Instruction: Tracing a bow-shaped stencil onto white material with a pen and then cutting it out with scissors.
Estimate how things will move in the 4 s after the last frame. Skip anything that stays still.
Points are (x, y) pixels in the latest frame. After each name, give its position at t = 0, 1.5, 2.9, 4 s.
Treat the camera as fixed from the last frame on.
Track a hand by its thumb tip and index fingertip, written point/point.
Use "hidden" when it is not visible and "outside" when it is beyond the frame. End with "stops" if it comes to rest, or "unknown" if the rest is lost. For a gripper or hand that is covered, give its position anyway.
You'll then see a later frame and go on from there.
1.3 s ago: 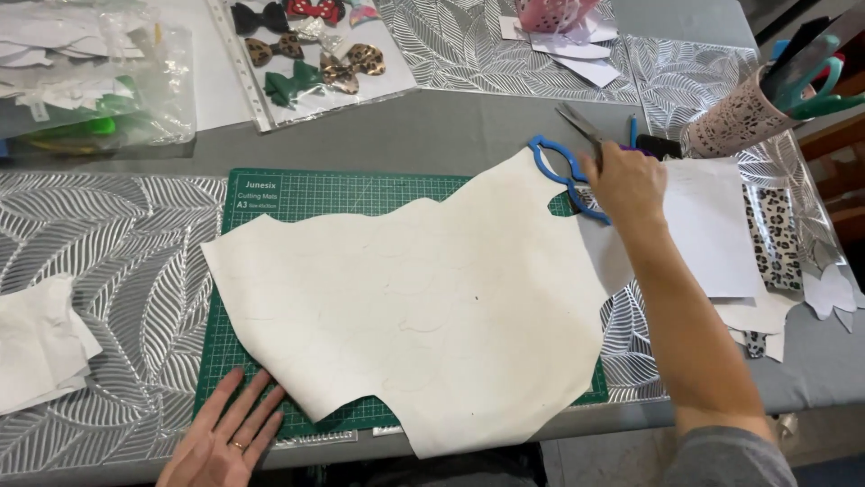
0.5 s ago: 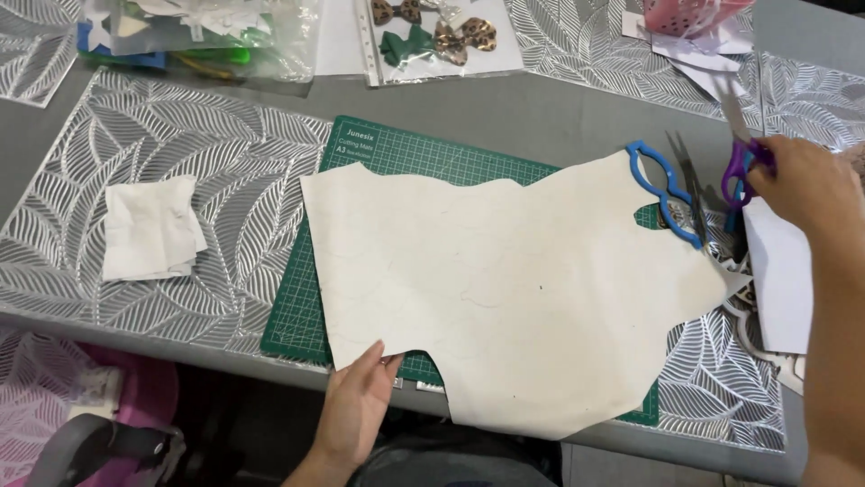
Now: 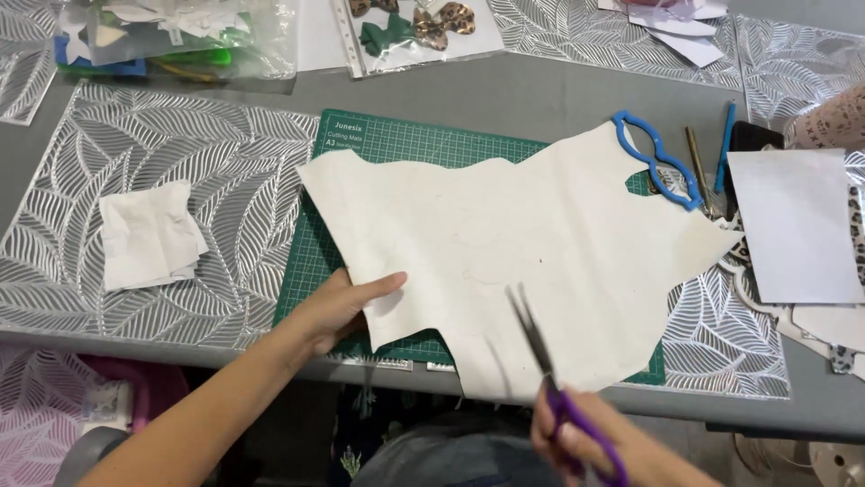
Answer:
purple-handled scissors: (556, 390) (437, 397) (439, 395) (448, 393)
large white sheet of material: (507, 264) (503, 269) (496, 276) (489, 285)
left hand: (405, 280)/(394, 265) (404, 315)/(410, 298) (394, 339)/(401, 321) (384, 353)/(388, 331)
right hand: (561, 433)/(549, 435) (427, 406)/(409, 425) (432, 399)/(413, 423) (443, 401)/(429, 427)

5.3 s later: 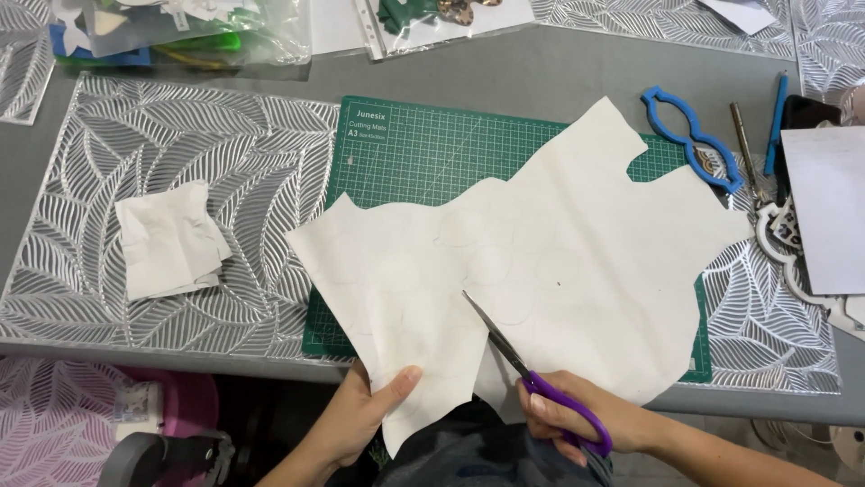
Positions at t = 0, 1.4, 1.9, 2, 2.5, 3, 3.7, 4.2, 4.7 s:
purple-handled scissors: (532, 380) (507, 325) (496, 318) (495, 318) (477, 301) (466, 281) (446, 259) (671, 254) outside
large white sheet of material: (520, 284) (510, 277) (508, 280) (508, 280) (511, 274) (519, 266) (568, 258) (568, 258) (579, 278)
smaller white piece of material: hidden hidden hidden hidden hidden hidden (379, 330) (558, 243) outside
left hand: (414, 370)/(413, 338) (418, 375)/(416, 342) (419, 381)/(422, 348) (420, 382)/(422, 347) (420, 392)/(420, 350) (420, 396)/(422, 355) (416, 403)/(417, 361) (423, 377)/(436, 315) (454, 224)/(421, 175)
right hand: (526, 400)/(550, 422) (493, 340)/(533, 376) (483, 333)/(529, 367) (482, 333)/(527, 370) (470, 319)/(493, 373) (457, 298)/(493, 348) (438, 274)/(472, 320) (614, 233)/(615, 211) outside

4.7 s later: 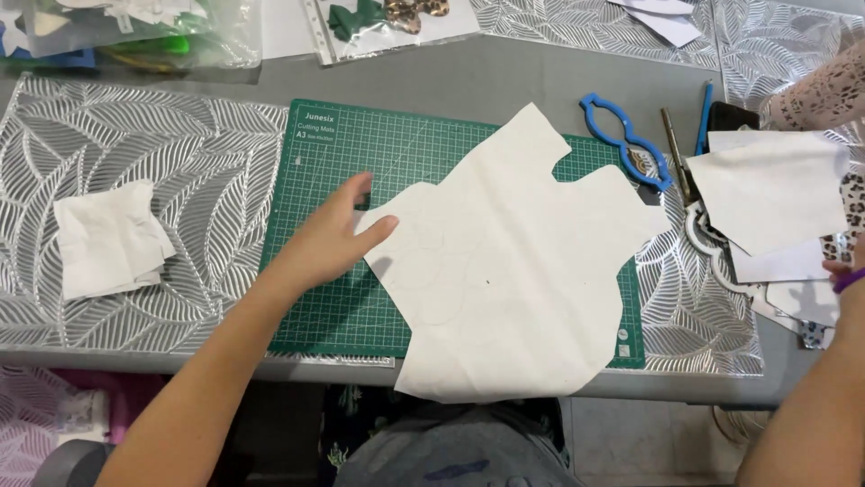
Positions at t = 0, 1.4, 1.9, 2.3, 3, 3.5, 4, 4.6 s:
purple-handled scissors: (850, 280) (666, 266) (558, 155) (630, 368) (607, 441) (561, 402) (557, 393) (553, 395)
large white sheet of material: (514, 268) (494, 274) (429, 251) (428, 254) (432, 260) (432, 268) (424, 274) (423, 282)
left hand: (396, 219)/(369, 174) (440, 191)/(434, 212) (320, 298)/(211, 254) (519, 355)/(509, 344) (516, 347)/(513, 352) (522, 366)/(521, 365) (518, 362)/(521, 358) (511, 357)/(522, 350)
right hand: (860, 238)/(844, 248) (619, 288)/(636, 280) (525, 196)/(548, 180) (626, 408)/(611, 405) (609, 465)/outside (556, 424)/(565, 440) (553, 415)/(565, 435) (546, 416)/(567, 437)

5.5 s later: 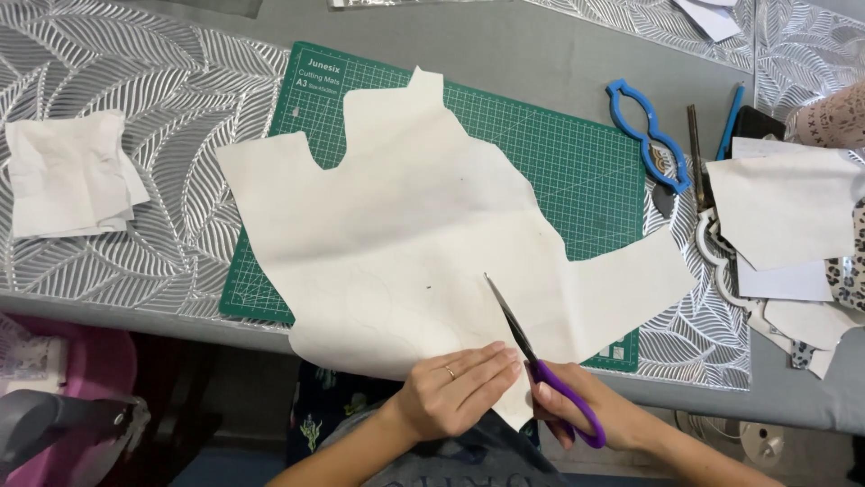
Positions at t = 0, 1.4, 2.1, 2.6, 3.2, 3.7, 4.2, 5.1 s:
purple-handled scissors: (538, 368) (526, 326) (518, 327) (499, 321) (511, 317) (526, 324) (560, 318) (570, 309)
large white sheet of material: (426, 257) (419, 264) (419, 259) (418, 266) (436, 278) (432, 282) (467, 281) (490, 260)
left hand: (508, 378)/(519, 366) (473, 415)/(492, 417) (465, 424)/(491, 424) (463, 425)/(485, 440) (385, 471)/(414, 415) (349, 259)/(280, 187) (408, 229)/(447, 199) (470, 236)/(505, 167)
right hand: (531, 387)/(550, 411) (538, 359)/(554, 361) (517, 360)/(544, 361) (503, 348)/(526, 359) (510, 354)/(536, 350) (526, 370)/(545, 360) (559, 370)/(561, 353) (593, 366)/(567, 340)

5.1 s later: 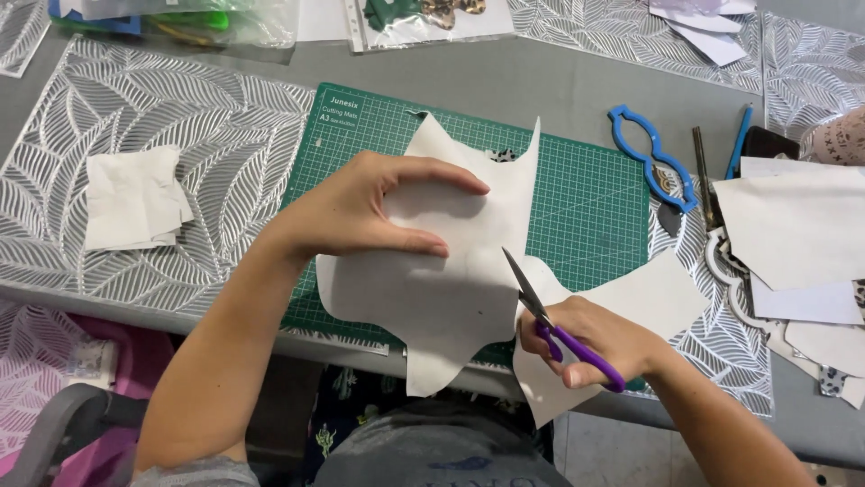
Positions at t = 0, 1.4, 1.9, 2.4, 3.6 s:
purple-handled scissors: (551, 326) (526, 316) (529, 319) (524, 315) (512, 293)
large white sheet of material: (466, 277) (428, 296) (426, 288) (419, 298) (447, 300)
left hand: (448, 255)/(480, 194) (451, 274)/(495, 223) (437, 261)/(472, 204) (441, 271)/(478, 212) (470, 278)/(510, 233)
right hand: (565, 379)/(554, 357) (533, 374)/(534, 349) (533, 373)/(537, 353) (523, 372)/(530, 349) (506, 340)/(515, 329)

